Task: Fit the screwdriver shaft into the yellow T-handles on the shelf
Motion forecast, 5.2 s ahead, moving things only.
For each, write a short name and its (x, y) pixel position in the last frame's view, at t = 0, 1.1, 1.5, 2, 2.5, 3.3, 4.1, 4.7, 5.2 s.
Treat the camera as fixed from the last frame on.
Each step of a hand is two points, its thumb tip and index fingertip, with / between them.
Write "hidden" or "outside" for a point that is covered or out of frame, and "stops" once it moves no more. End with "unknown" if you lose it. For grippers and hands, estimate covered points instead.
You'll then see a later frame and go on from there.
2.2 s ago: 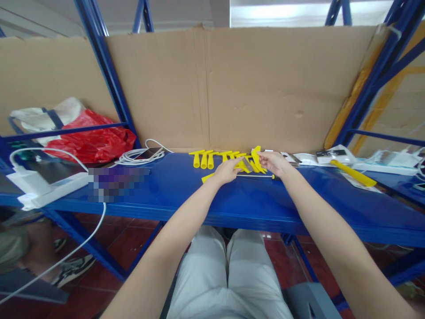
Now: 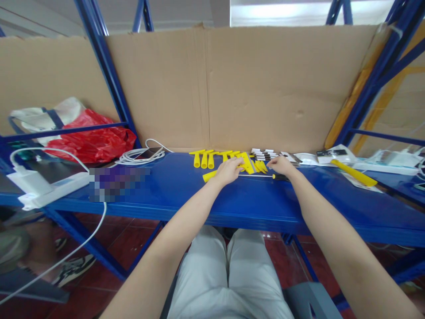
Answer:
yellow plastic clamp plate: (247, 163) (244, 162) (244, 160) (245, 164) (247, 165) (248, 167) (249, 169) (252, 172) (251, 173)
left hand: (240, 168)/(244, 164) (237, 167)/(240, 165) (237, 165)/(242, 161) (238, 167)/(245, 163) (241, 170)/(247, 165) (241, 170)/(247, 166) (243, 172)/(247, 168) (245, 173)/(251, 170) (245, 173)/(250, 171)
right hand: (268, 165)/(266, 168) (245, 165)/(252, 168) (243, 164)/(250, 167) (262, 160)/(260, 163) (272, 167)/(269, 168) (271, 170)/(269, 171) (269, 172)/(270, 173) (249, 161)/(250, 164) (250, 162)/(250, 162)

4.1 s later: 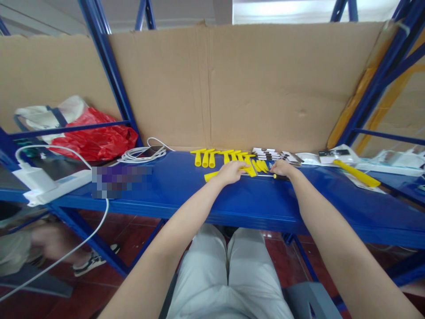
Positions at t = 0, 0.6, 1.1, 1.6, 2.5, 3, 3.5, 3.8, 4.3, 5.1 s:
yellow plastic clamp plate: (250, 168) (253, 171) (253, 172) (248, 160) (246, 165) (245, 165) (246, 165) (246, 165) (246, 165) (244, 145)
left hand: (244, 171)/(249, 167) (246, 172)/(252, 169) (246, 172)/(251, 170) (241, 165)/(245, 162) (237, 171)/(243, 160) (237, 171)/(242, 162) (237, 171)/(242, 161) (238, 171)/(243, 161) (238, 171)/(243, 161) (244, 157)/(244, 155)
right hand: (270, 171)/(271, 172) (250, 160)/(251, 163) (251, 161)/(251, 161) (247, 158)/(249, 160) (244, 165)/(244, 167) (255, 164)/(255, 167) unknown

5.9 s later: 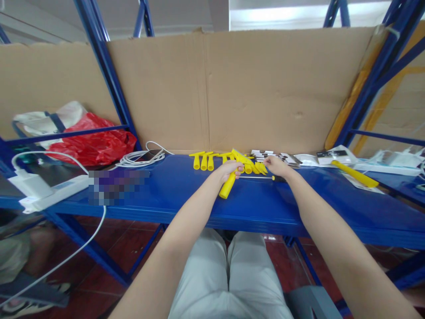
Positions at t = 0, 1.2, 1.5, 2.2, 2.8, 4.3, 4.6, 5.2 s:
yellow plastic clamp plate: (241, 157) (243, 157) (241, 155) (231, 155) (229, 153) (233, 156) stops
long screwdriver with black and yellow grip: (270, 178) (270, 178) (270, 178) (271, 179) (268, 159) (295, 149) stops
left hand: (243, 167)/(242, 163) (245, 167)/(243, 163) (244, 164)/(241, 161) (237, 164)/(234, 160) (236, 162)/(233, 159) (239, 165)/(237, 161) stops
right hand: (266, 164)/(262, 167) (248, 160)/(249, 158) unknown

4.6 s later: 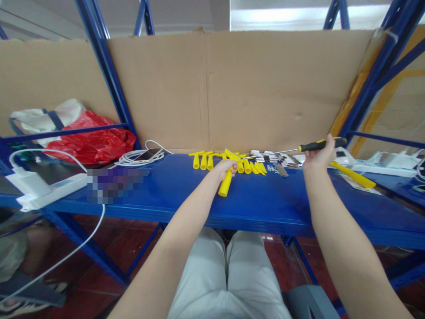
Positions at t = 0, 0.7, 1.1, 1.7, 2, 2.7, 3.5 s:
yellow plastic clamp plate: (232, 156) (233, 156) (230, 155) (227, 153) (225, 151) stops
long screwdriver with black and yellow grip: (295, 150) (293, 148) (288, 148) (281, 147) (278, 148) (277, 147) (275, 146)
left hand: (239, 166)/(238, 161) (238, 167)/(237, 162) (234, 166)/(236, 162) (231, 164)/(232, 161) (228, 162)/(232, 159) (227, 159)/(230, 156) (228, 158)/(230, 156)

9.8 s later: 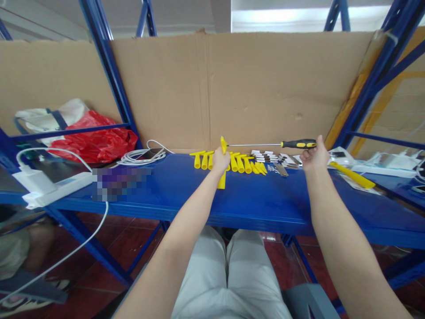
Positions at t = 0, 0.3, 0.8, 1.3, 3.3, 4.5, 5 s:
long screwdriver with black and yellow grip: (277, 144) (276, 143) (275, 143) (275, 144) hidden (275, 159) (261, 161)

